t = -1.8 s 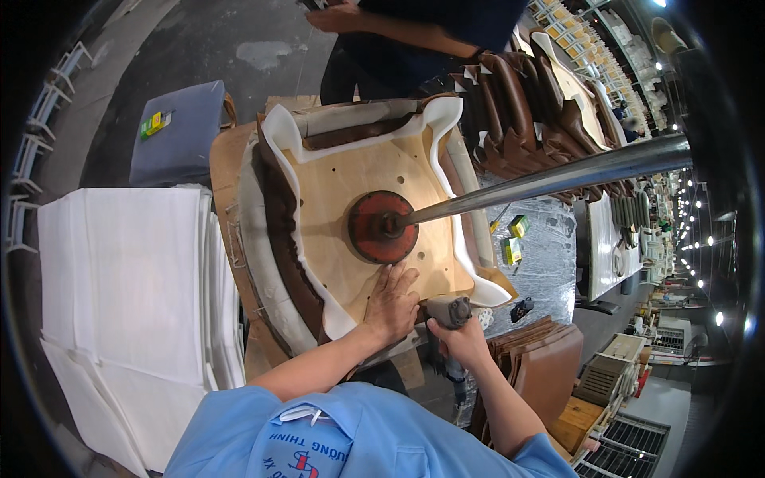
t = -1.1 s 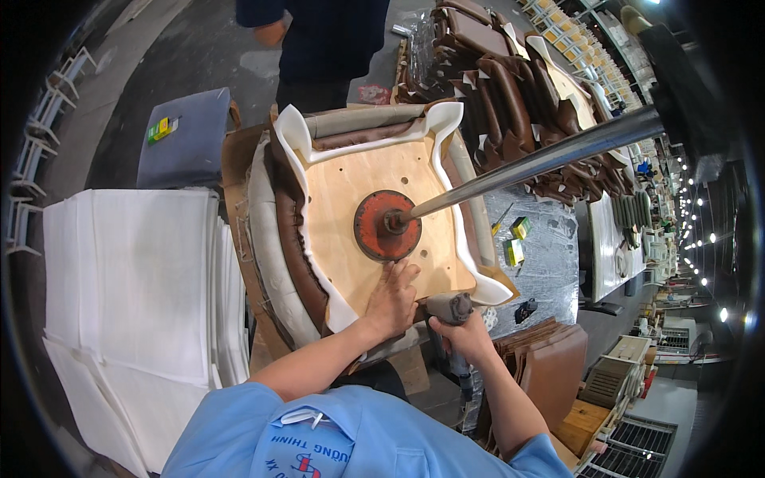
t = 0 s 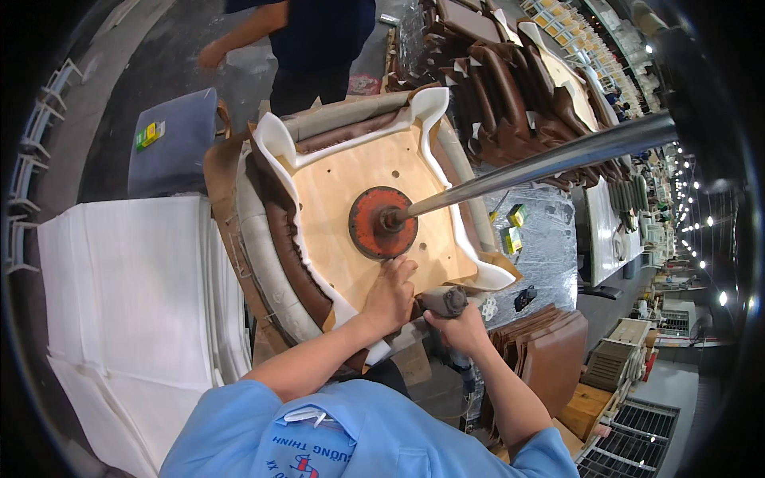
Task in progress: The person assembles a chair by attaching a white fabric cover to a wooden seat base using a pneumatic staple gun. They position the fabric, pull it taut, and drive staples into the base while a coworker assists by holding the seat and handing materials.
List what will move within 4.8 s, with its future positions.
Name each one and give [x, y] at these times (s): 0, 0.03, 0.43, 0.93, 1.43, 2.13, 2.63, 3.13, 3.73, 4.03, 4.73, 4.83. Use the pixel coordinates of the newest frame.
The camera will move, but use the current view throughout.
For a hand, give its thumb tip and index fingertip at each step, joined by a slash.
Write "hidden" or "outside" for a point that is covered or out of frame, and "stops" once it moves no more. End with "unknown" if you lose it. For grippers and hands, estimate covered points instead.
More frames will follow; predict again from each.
grey pneumatic staple gun: [446, 307] [445, 308] [447, 310] [449, 309] [436, 310] [462, 375] [500, 299] [496, 280] hidden hidden hidden hidden
wooden seat with brown upholstery: [379, 223] [378, 223] [378, 219] [378, 219] [378, 221] [379, 223] [373, 226] [363, 230] [365, 228] [371, 220] [381, 236] [381, 236]
left hand: [409, 298]/[406, 294] [408, 298]/[405, 294] [408, 293]/[406, 290] [404, 291]/[403, 289] [404, 289]/[407, 283] [407, 357]/[423, 321] [380, 346]/[388, 309] [379, 350]/[381, 308] [392, 335]/[397, 300] [402, 337]/[403, 297] [347, 313]/[327, 281] [296, 293]/[265, 273]
right hand: [425, 315]/[432, 310] [425, 315]/[433, 310] [425, 317]/[431, 311] [428, 315]/[432, 312] [416, 319]/[424, 317] [448, 374]/[463, 361] [490, 298]/[502, 294] [492, 287]/[509, 275] [492, 270]/[484, 266] [489, 266]/[485, 270] [483, 254]/[481, 242] [483, 252]/[481, 240]

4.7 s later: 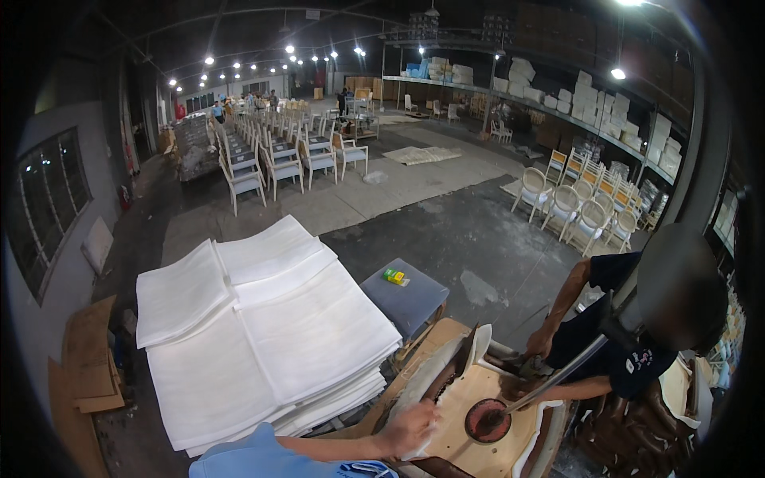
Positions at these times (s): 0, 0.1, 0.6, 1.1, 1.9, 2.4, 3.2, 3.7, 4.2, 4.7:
wooden seat with brown upholstery: [482, 422] [482, 422] [482, 422] [483, 423] [478, 421] [496, 423] [521, 414] stops
padded grey seat mould: [469, 424] [469, 424] [468, 421] [471, 425] [464, 425] [465, 432] [469, 428] [478, 433] [481, 443] [485, 438]
left hand: [434, 436]/[442, 413] [417, 410]/[413, 390] [418, 408]/[408, 384] [418, 405]/[409, 381] [409, 403]/[401, 380] [394, 418]/[394, 403] outside outside outside outside
right hand: outside outside [523, 474]/[528, 473] [522, 476]/outside [517, 477]/outside outside outside unknown

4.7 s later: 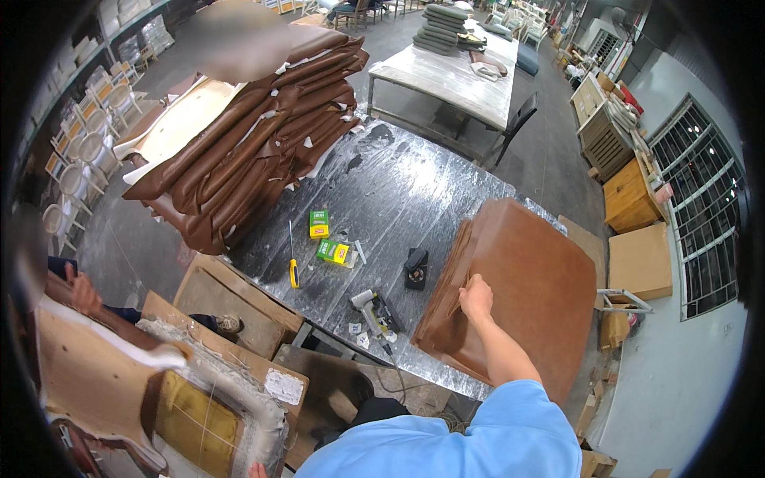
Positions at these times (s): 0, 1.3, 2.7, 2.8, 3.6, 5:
padded grey seat mould: [203, 418] [206, 451] [211, 452] [208, 451] [205, 446] [194, 443]
brown leather sheet with tan backing: [526, 284] [472, 377] [354, 469] [350, 466] [329, 445] [303, 412]
left hand: [282, 466]/[256, 449] [276, 472]/[255, 462] [279, 474]/[261, 466] [277, 473]/[259, 465] [273, 459]/[255, 452] [280, 436]/[247, 428]
right hand: [461, 286]/[469, 285] [585, 286]/[587, 273] [452, 368]/[451, 346] [444, 362]/[442, 340] [409, 346]/[415, 327] [321, 343]/[324, 321]

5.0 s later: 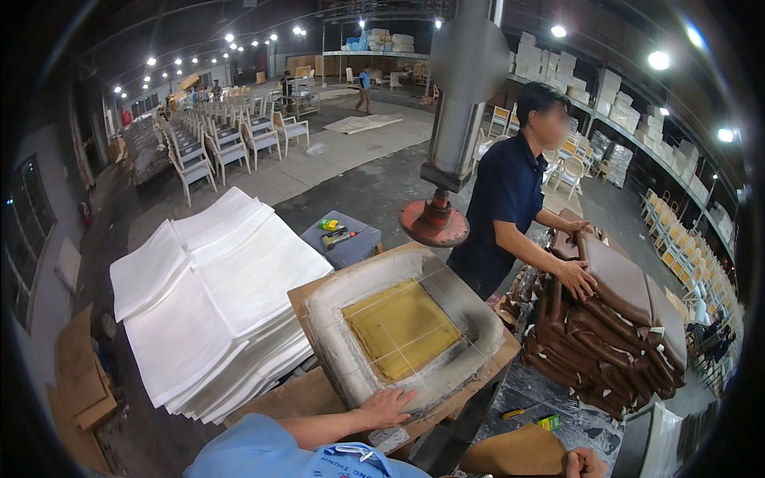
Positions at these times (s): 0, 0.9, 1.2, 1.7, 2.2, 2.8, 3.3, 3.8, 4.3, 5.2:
padded grey seat mould: [400, 331] [394, 325] [379, 313] [379, 313] [379, 313] [379, 313] hidden hidden hidden hidden
brown leather sheet with tan backing: [516, 454] [464, 443] [433, 450] [423, 437] [386, 431] [378, 357] [408, 332] [410, 332] [401, 337] [408, 334]
left hand: [411, 416]/[419, 388] [377, 414]/[392, 387] [436, 442]/[464, 401] [373, 434]/[382, 433] [261, 392]/[268, 389] [292, 268]/[290, 266] [366, 229]/[360, 232] [325, 297]/[312, 281] [309, 320]/[307, 324] [311, 321]/[309, 325]
right hand: [572, 455]/[574, 454] [523, 441]/[526, 439] [466, 429]/[468, 427] [452, 430]/[457, 420] [534, 449]/[526, 431] [522, 367]/[523, 361] [506, 289]/[508, 290] [486, 359]/[498, 357] [472, 409]/[468, 411] [472, 407]/[466, 408]

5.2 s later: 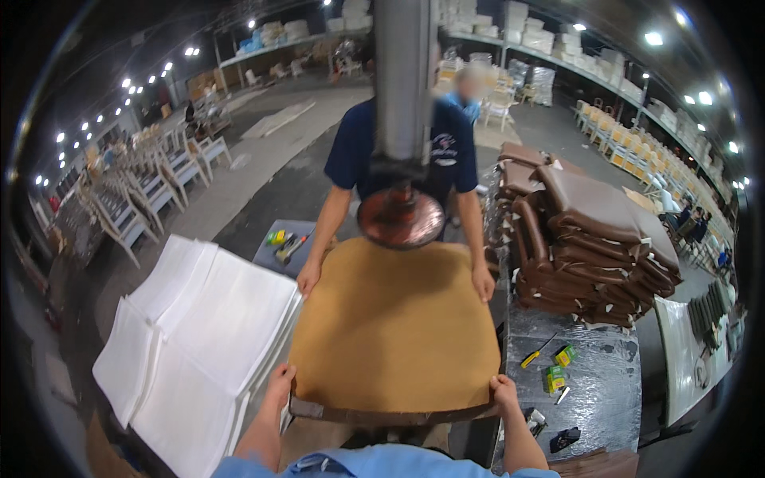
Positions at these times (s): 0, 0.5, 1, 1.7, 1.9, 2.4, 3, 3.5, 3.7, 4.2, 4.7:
brown leather sheet with tan backing: [394, 329] [391, 329] [393, 330] [393, 331] [397, 327] [398, 328] [397, 328] [397, 328] [399, 325] [371, 329] [391, 327]
left hand: [294, 359]/[294, 363] [312, 358]/[290, 343] [309, 358]/[290, 342] unknown
right hand: [486, 374]/[481, 377] [478, 379]/[473, 382] [474, 379]/[470, 384] [473, 384]/[469, 390] [472, 381]/[468, 387] [473, 379]/[469, 386] [473, 379]/[469, 386] [475, 379]/[471, 384] [477, 377]/[473, 381] [471, 374]/[469, 372] [434, 400]/[434, 379]

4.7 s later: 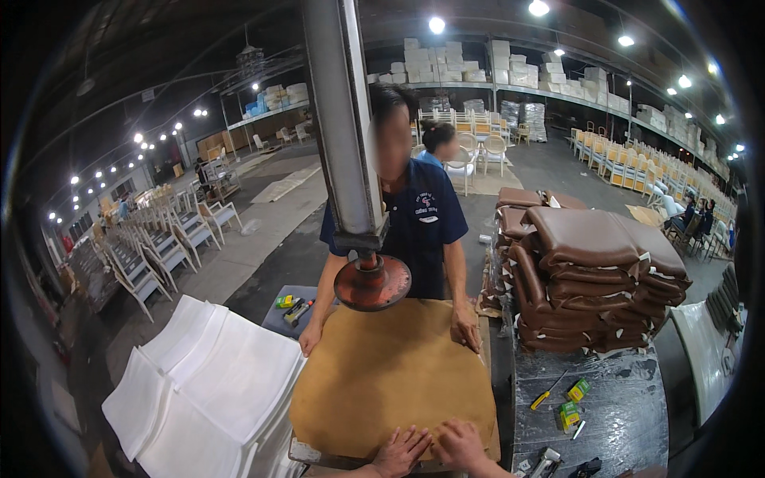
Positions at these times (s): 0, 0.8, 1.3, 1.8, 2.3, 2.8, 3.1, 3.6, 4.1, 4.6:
brown leather sheet with tan backing: [392, 380] [389, 379] [396, 377] [396, 380] [394, 381] [390, 382] [396, 387] [379, 369] stops
left hand: [428, 456]/[432, 433] [401, 455]/[403, 433] [396, 459]/[399, 436] [393, 460]/[399, 435] outside/[389, 477] outside [350, 461]/[352, 458] [232, 442]/[235, 443] [174, 409]/[152, 400] [150, 398]/[142, 395]
right hand: [436, 447]/[435, 428] [419, 454]/[419, 435] [423, 459]/[419, 435] [422, 455]/[416, 436] [420, 456]/[413, 439] [426, 461]/[411, 440] [424, 466]/[414, 447] [359, 449]/[351, 428] [323, 437]/[318, 404] [307, 416]/[303, 383]

